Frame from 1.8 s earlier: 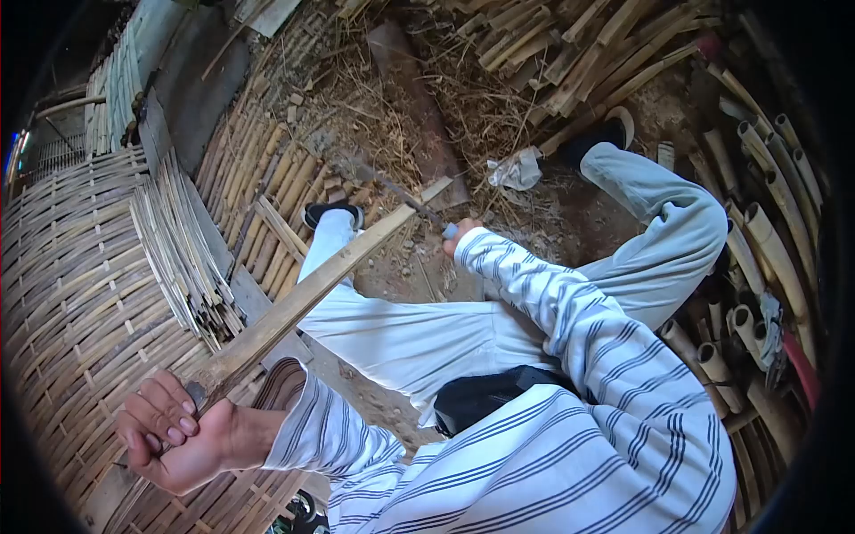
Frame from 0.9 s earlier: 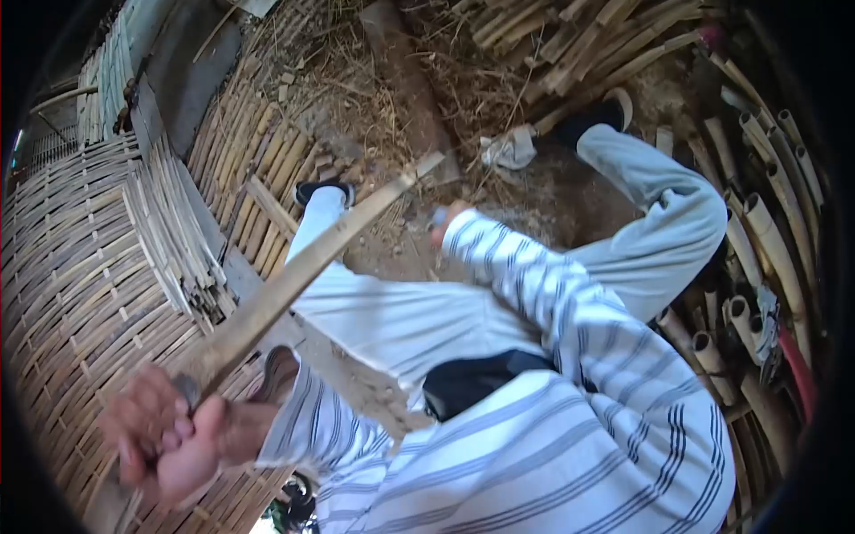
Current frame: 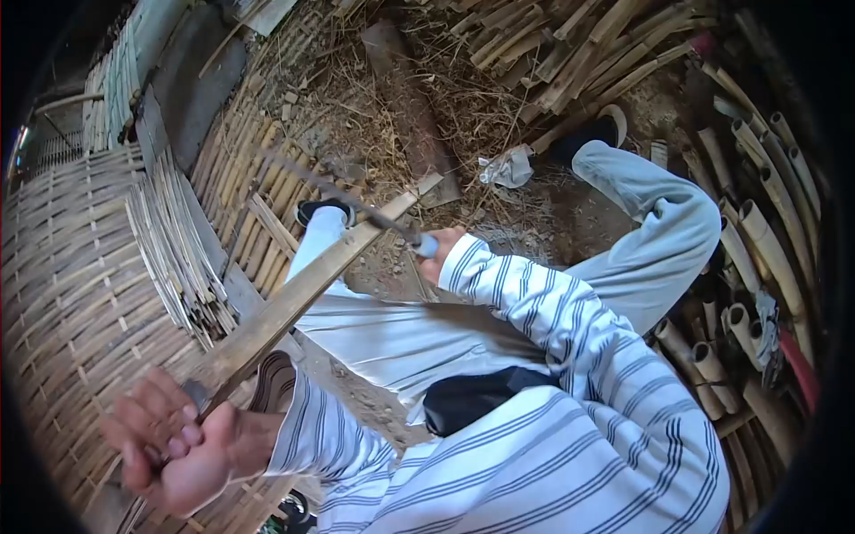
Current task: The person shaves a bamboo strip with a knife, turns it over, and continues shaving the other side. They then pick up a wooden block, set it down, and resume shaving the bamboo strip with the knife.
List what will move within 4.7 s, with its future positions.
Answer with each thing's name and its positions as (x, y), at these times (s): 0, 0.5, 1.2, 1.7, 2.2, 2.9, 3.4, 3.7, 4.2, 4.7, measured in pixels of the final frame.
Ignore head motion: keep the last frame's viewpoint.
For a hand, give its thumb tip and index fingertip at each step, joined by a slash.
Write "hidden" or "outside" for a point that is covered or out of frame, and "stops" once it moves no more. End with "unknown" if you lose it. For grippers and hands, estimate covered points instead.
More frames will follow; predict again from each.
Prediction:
long flat bamboo strip: (294, 299) (301, 292) (289, 290) (266, 299) (235, 233) (282, 204) (236, 320) (317, 183) (365, 100) (354, 91)
knife with pale blue handle: (367, 211) (380, 201) (369, 188) (370, 195) (453, 117) (426, 158) (483, 101) (524, 81) (446, 143) (453, 148)
left hand: (121, 444)/(149, 456) (130, 438)/(160, 453) (107, 418)/(136, 438) (97, 409)/(125, 430) (50, 378)/(78, 397) (135, 278)/(159, 303) unknown
right hand: (424, 259)/(428, 245) (427, 252)/(434, 248) (426, 241)/(432, 230) (431, 243)/(435, 235) (464, 182)/(480, 181) (451, 184)/(471, 209) (489, 149)/(512, 148) (536, 123)/(533, 134) (470, 174)/(487, 185) (468, 168)/(480, 182)

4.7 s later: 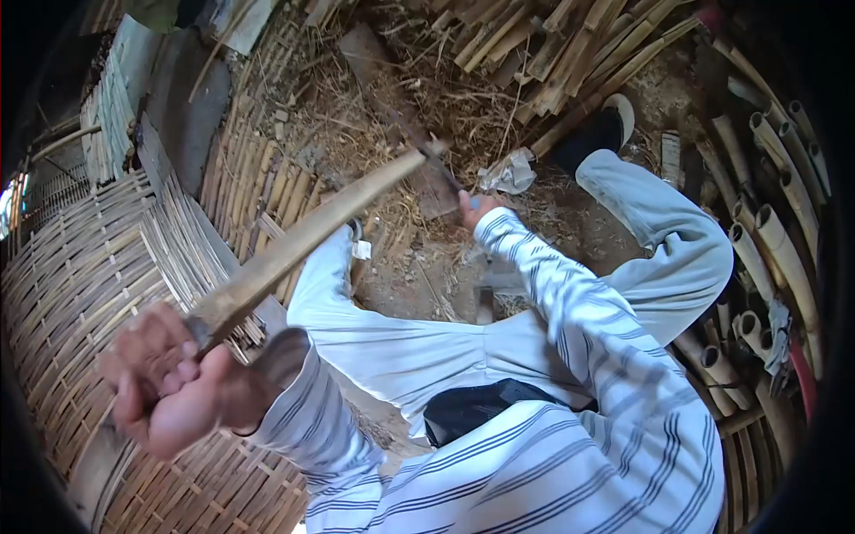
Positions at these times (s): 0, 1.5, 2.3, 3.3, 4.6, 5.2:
long flat bamboo strip: (281, 256) (253, 303) (256, 319) (272, 306) (282, 301) (295, 272)
knife with pale blue handle: (444, 171) (441, 185) (445, 196) (440, 155) (431, 184) (431, 178)
left hand: (133, 371)/(160, 386) (130, 369)/(157, 391) (145, 377)/(172, 400) (149, 380)/(173, 399) (159, 384)/(185, 403) (161, 381)/(182, 394)
right hand: (460, 194)/(475, 202) (462, 224)/(479, 210) (461, 225)/(477, 218) (460, 210)/(472, 200) (448, 212)/(471, 205) (436, 213)/(447, 205)

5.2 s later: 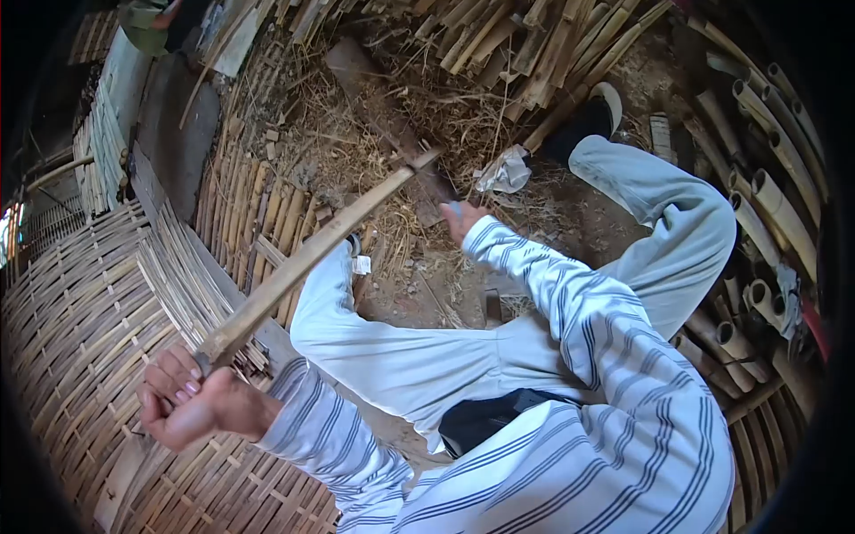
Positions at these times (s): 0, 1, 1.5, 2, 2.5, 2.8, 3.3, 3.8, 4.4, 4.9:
long flat bamboo strip: (294, 270) (290, 260) (288, 266) (295, 261) (292, 280) (304, 270) (292, 293) (305, 305) (316, 289) (291, 310)
knife with pale blue handle: (427, 180) (400, 169) (410, 167) (386, 191) (423, 171) (352, 206) (313, 238) (308, 268) (322, 257) (337, 237)
left hand: (152, 392)/(175, 406) (150, 375)/(168, 394) (150, 383)/(172, 397) (154, 389)/(174, 399) (167, 411)/(185, 418) (172, 417)/(190, 422) (204, 448)/(205, 443) (227, 458)/(224, 453) (228, 458)/(226, 455) (212, 449)/(214, 442)
right hand: (435, 215)/(446, 206) (422, 193)/(439, 194) (422, 182)/(441, 183) (414, 210)/(434, 210) (429, 197)/(442, 186) (392, 222)/(413, 220) (374, 270)/(404, 263) (368, 305)/(398, 287) (397, 275)/(419, 260) (377, 279)/(404, 275)

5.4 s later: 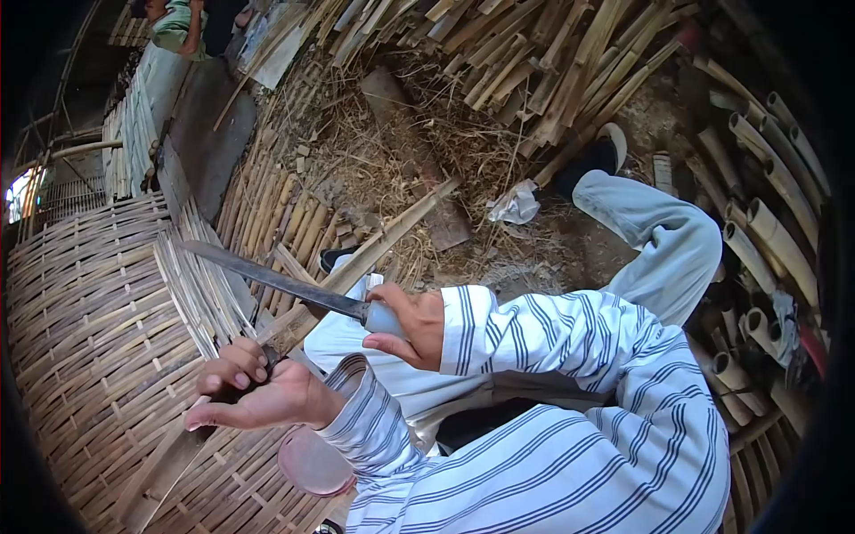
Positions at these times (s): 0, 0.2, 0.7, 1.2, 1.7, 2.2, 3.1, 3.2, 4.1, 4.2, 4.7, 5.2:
long flat bamboo strip: (341, 283) (336, 298) (333, 280) (343, 265) (331, 258) (333, 258) (315, 261) (314, 262) (267, 369) (272, 378) (286, 376) (299, 360)
knife with pale blue handle: (310, 292) (331, 280) (389, 243) (444, 193) (390, 213) (441, 189) (392, 212) (427, 204) (513, 127) (497, 130) (430, 241) (426, 262)
left hand: (183, 421)/(217, 383) (190, 431)/(236, 401) (196, 375)/(236, 397) (190, 365)/(222, 390) (178, 341)/(207, 366) (177, 338)/(206, 365) (172, 324)/(195, 340) (173, 326)/(195, 331) (121, 465)/(126, 458) (134, 465)/(140, 454) (157, 478)/(190, 456) (179, 472)/(214, 474)
right hand: (375, 338)/(387, 299) (406, 321)/(418, 294) (425, 261)/(445, 260) (456, 211)/(472, 215) (435, 234)/(446, 233) (451, 206)/(462, 213) (431, 230)/(439, 228) (438, 224)/(448, 222) (519, 170)/(520, 196) (499, 182)/(511, 197) (451, 278)/(467, 279) (438, 276)/(462, 281)

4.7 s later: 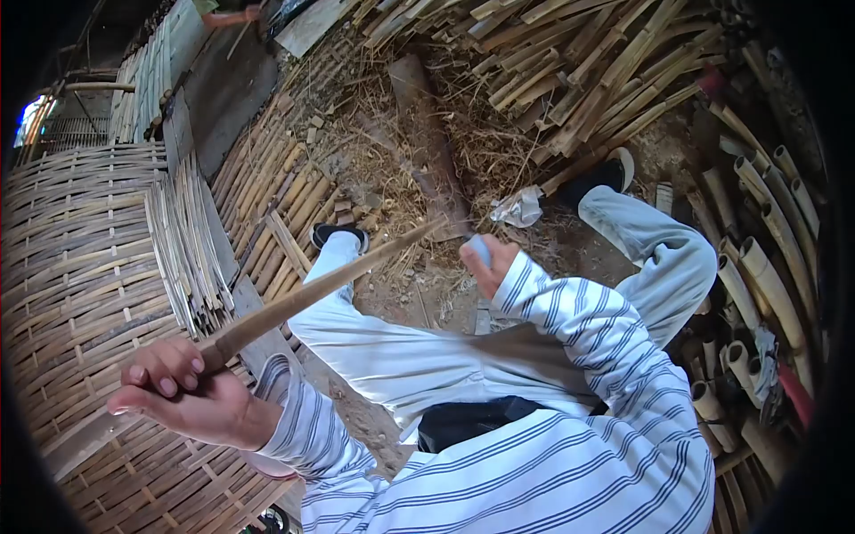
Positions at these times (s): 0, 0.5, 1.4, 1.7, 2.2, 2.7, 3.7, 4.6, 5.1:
long flat bamboo strip: (287, 307) (299, 298) (308, 286) (309, 289) (316, 291) (326, 301) (344, 278) (276, 264) (250, 327)
knife with pale blue handle: (448, 211) (431, 240) (457, 223) (460, 229) (454, 180) (447, 228) (459, 220) (490, 204) (481, 171)
left hand: (106, 405)/(152, 386) (134, 403)/(175, 416) (145, 384)/(167, 396) (139, 375)/(162, 390) (170, 409)/(161, 385) (152, 414)/(178, 413) (147, 365)/(168, 367) (146, 503)/(159, 496) outside
right hand: (464, 249)/(477, 256) (442, 255)/(463, 265) (465, 246)/(479, 252) (468, 247)/(482, 249) (463, 205)/(470, 226) (456, 242)/(468, 250) (465, 235)/(481, 239) (492, 217)/(509, 212) (490, 194)/(507, 204)

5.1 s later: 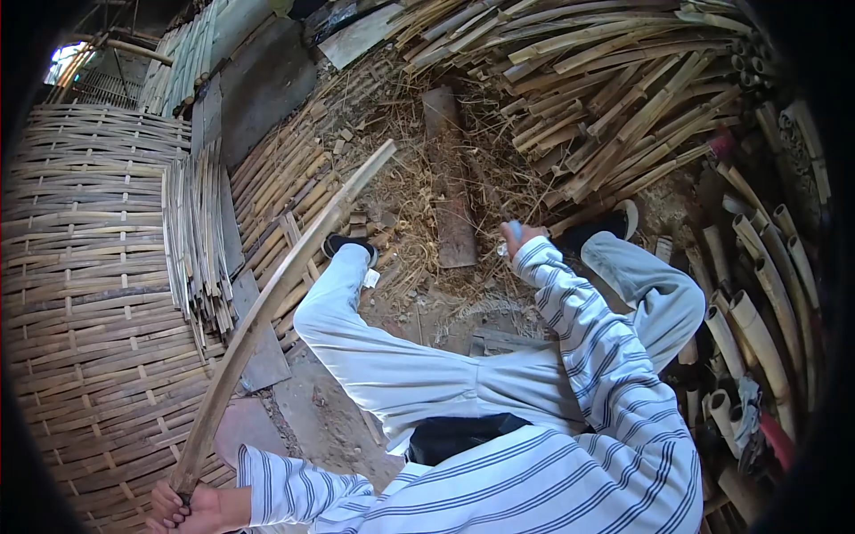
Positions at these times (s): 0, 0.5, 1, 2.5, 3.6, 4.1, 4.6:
long flat bamboo strip: (267, 304) (279, 347) (293, 346) (319, 243) (328, 271) (337, 271) (329, 283)
knife with pale blue handle: (498, 204) (533, 220) (520, 203) (552, 183) (428, 269) (452, 250) (404, 248)
left hand: (146, 521)/(155, 514) (156, 521)/(162, 516) (135, 466)/(170, 483) (147, 236)/(177, 246) (172, 299)/(196, 335) (180, 323)/(204, 350) (172, 335)/(191, 351)
right hand: (503, 226)/(517, 238) (530, 229)/(540, 233) (535, 226)/(524, 253) (560, 195)/(546, 219) (436, 280)/(451, 295) (450, 262)/(467, 272) (426, 272)/(447, 280)

